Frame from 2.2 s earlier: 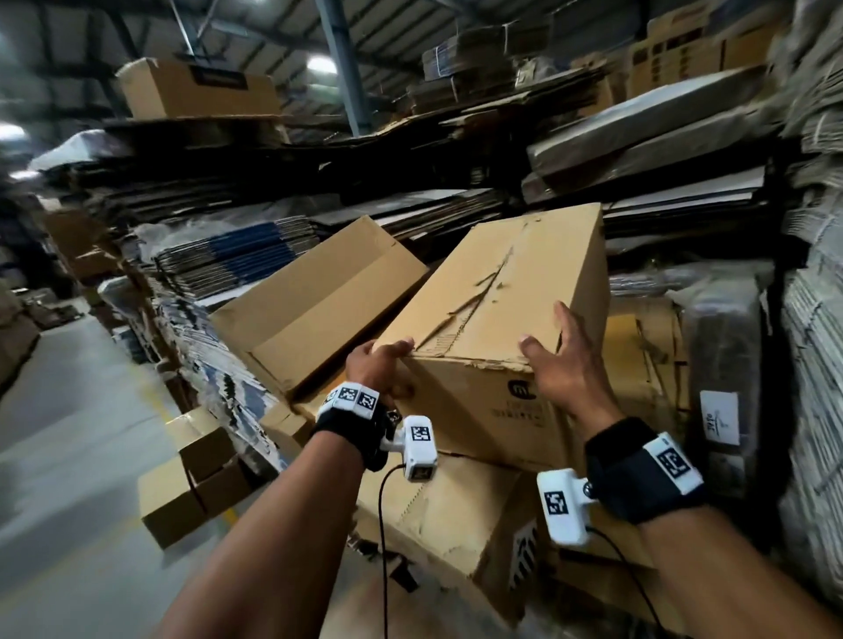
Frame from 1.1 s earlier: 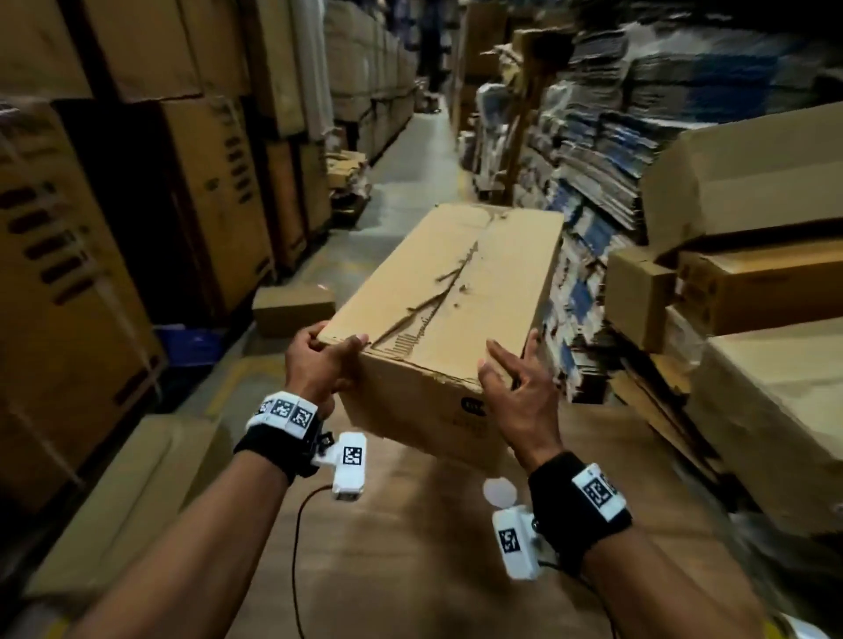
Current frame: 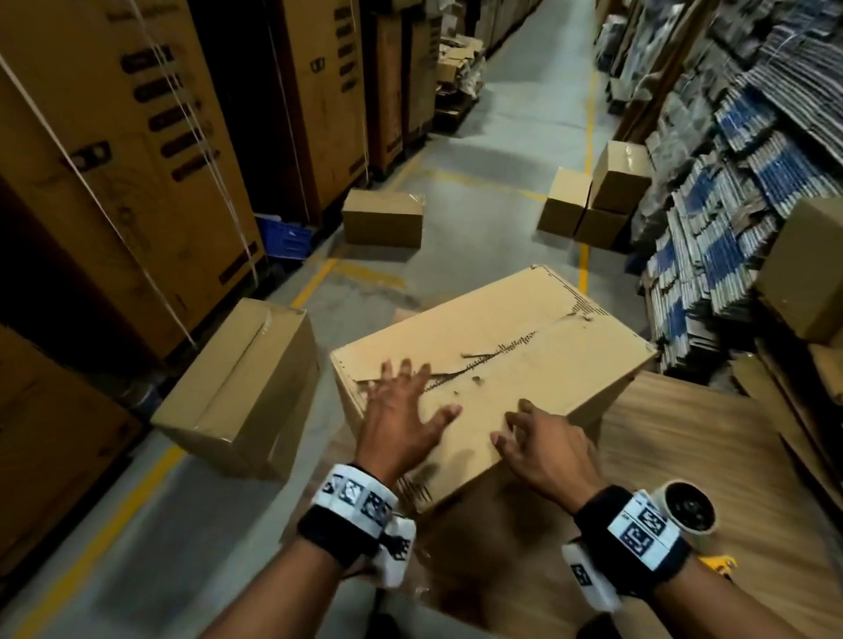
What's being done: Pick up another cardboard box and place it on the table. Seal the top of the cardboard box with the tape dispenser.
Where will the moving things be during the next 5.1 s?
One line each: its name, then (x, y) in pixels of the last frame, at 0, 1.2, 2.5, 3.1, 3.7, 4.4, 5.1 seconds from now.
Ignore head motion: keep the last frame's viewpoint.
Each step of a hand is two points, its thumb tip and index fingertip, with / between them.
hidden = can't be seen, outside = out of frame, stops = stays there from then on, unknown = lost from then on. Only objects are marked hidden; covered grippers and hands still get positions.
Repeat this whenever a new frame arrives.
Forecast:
worn cardboard box with torn seam: (485, 375) (467, 373) (497, 427) stops
orange and black tape dispenser: (695, 534) (702, 526) (486, 336) (455, 322) (469, 325) (431, 356) (391, 372)
left hand: (459, 402)/(430, 358) (558, 432)/(550, 405) (412, 395)/(415, 378) (408, 357)/(411, 344) (400, 372)/(417, 370) (359, 385)/(365, 371) (316, 394)/(315, 370)
right hand: (494, 434)/(514, 439) (734, 605)/(725, 585) (525, 396)/(529, 378) (490, 388)/(498, 361) (500, 388)/(511, 369) (473, 409)/(492, 388) (453, 414)/(463, 384)

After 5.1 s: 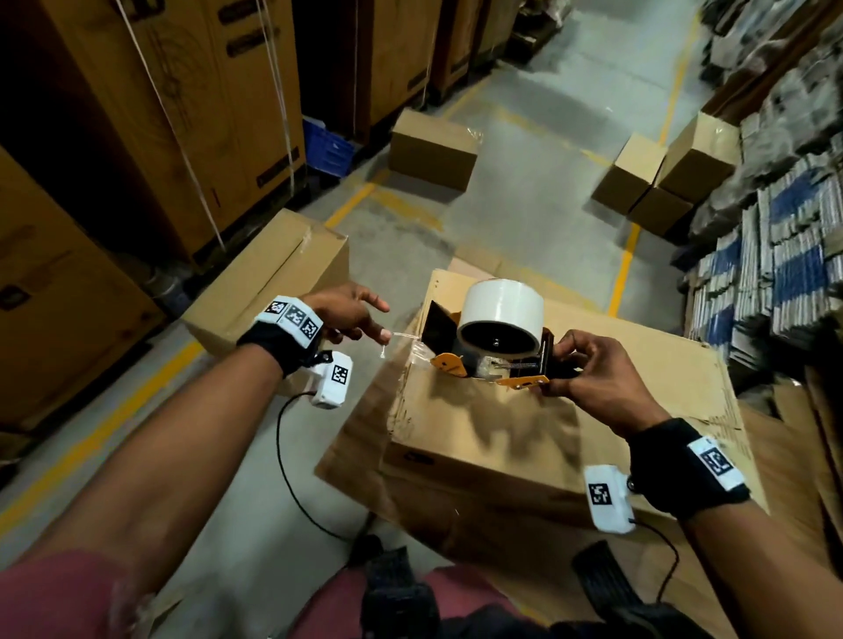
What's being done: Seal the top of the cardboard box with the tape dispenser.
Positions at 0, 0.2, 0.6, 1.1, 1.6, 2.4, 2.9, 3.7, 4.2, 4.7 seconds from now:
orange and black tape dispenser: (498, 345) (509, 345) (498, 345) (503, 343) (498, 342) (498, 340) (491, 336) (638, 363) (606, 373) (583, 373)
left hand: (385, 340)/(384, 313) (386, 331)/(386, 306) (392, 332)/(389, 311) (407, 343)/(387, 333) (418, 310)/(423, 318) (461, 327)/(479, 279) (462, 411)/(443, 327) (466, 413)/(436, 331) (477, 411)/(435, 330) (511, 420)/(473, 346)
right hand: (537, 397)/(559, 369) (537, 397)/(560, 372) (539, 393)/(552, 365) (537, 391)/(553, 364) (532, 391)/(548, 361) (514, 338)/(520, 282) (541, 383)/(539, 340) (687, 417)/(686, 395) (665, 423)/(658, 399) (644, 425)/(636, 392)

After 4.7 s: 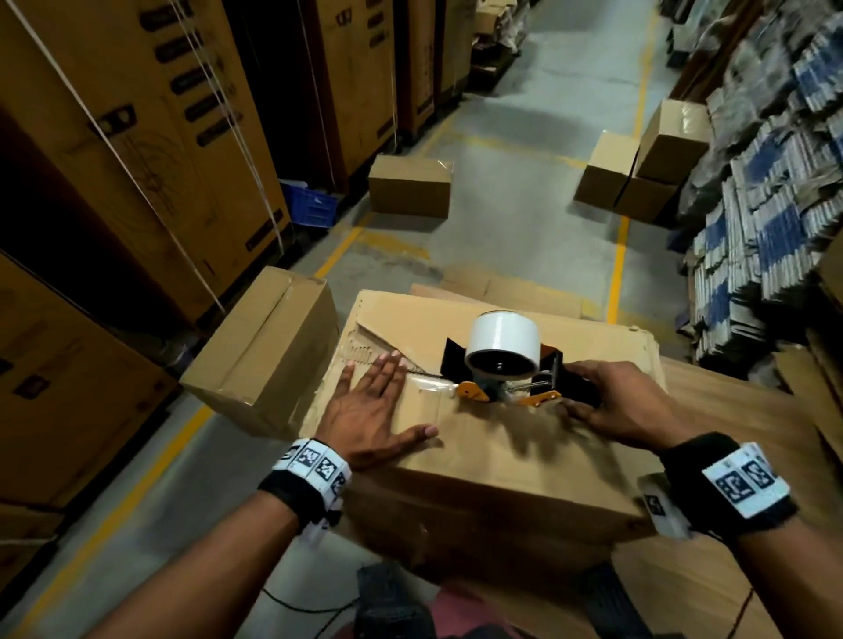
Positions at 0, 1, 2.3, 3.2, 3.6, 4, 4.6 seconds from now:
orange and black tape dispenser: (503, 369) (562, 363) (618, 404) (717, 451) (715, 456) (678, 450) (708, 465)
left hand: (431, 424)/(401, 361) (476, 431)/(447, 361) (527, 461)/(495, 380) (615, 482)/(571, 395) (654, 488)/(618, 408) (651, 488)/(622, 409) (646, 485)/(625, 409)
right hand: (564, 410)/(556, 379) (641, 397)/(628, 370) (647, 454)/(639, 438) (748, 505)/(736, 490) (773, 518)/(750, 495) (733, 509)/(714, 492) (727, 526)/(733, 530)

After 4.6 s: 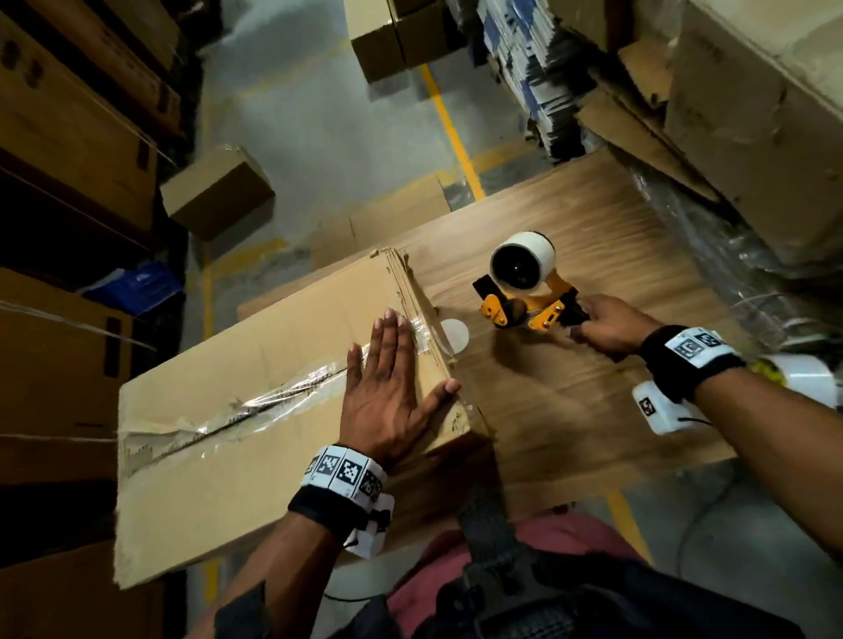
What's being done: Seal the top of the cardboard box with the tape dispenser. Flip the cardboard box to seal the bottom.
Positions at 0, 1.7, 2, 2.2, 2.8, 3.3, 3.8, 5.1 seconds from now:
orange and black tape dispenser: (529, 290) (545, 307) stops
right hand: (568, 329)/(576, 329) (421, 331)/(425, 311) (415, 317)/(420, 312) (417, 303)/(422, 290) (416, 307)/(414, 291) (264, 409)/(264, 363) (135, 535)/(176, 464) (135, 549)/(154, 489)

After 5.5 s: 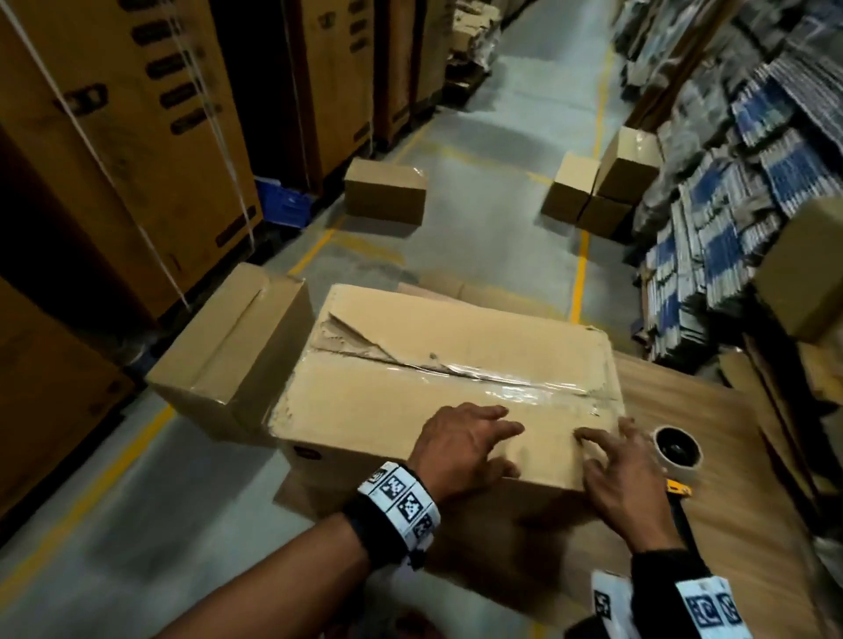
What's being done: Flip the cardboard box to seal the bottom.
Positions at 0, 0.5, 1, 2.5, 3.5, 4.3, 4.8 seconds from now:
worn cardboard box with torn seam: (454, 389) (462, 366) (430, 338) (489, 349) stops
orange and black tape dispenser: (674, 468) (674, 468) (674, 468) (671, 451) (588, 377) (568, 383) (577, 413)
left hand: (517, 470)/(522, 427) (473, 426)/(488, 428) (458, 443)/(435, 386) (601, 476)/(547, 408) (529, 439)/(504, 395) (496, 432)/(481, 409) (410, 420)/(407, 425)
right hand: (587, 462)/(575, 438) (562, 496)/(562, 432) (512, 429)/(520, 386) (679, 520)/(666, 507) (606, 468)/(588, 433) (587, 461)/(576, 426) (601, 469)/(607, 436)

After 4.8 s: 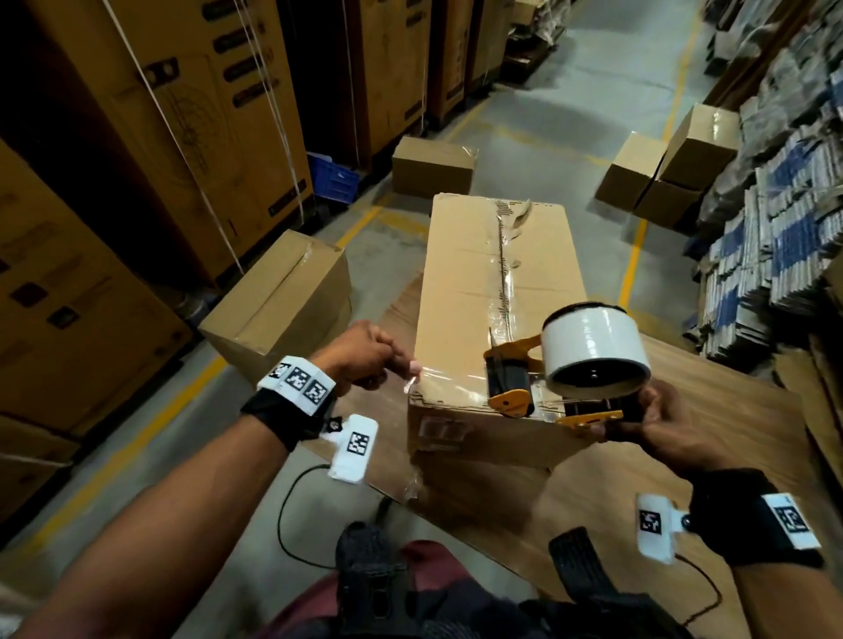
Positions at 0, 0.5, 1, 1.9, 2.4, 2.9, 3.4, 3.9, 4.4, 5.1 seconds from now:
orange and black tape dispenser: (577, 375) (513, 393) (486, 394) (494, 393) (494, 420) (584, 388) (637, 408) (626, 408) (630, 412) (776, 446)
left hand: (411, 366)/(409, 371) (393, 389)/(388, 395) (393, 387)/(387, 396) (407, 407)/(410, 429) (427, 450)/(436, 386) (443, 450)/(443, 385) (446, 453)/(444, 386) (448, 436)/(430, 373) (562, 475)/(537, 394) (559, 470)/(545, 392)
right hand: (592, 429)/(600, 396) (569, 438)/(577, 411) (557, 423)/(560, 403) (573, 428)/(550, 398) (578, 424)/(535, 413) (635, 432)/(612, 419) (673, 447)/(660, 436) (636, 451)/(636, 443) (633, 455)/(634, 444) (776, 491)/(783, 488)

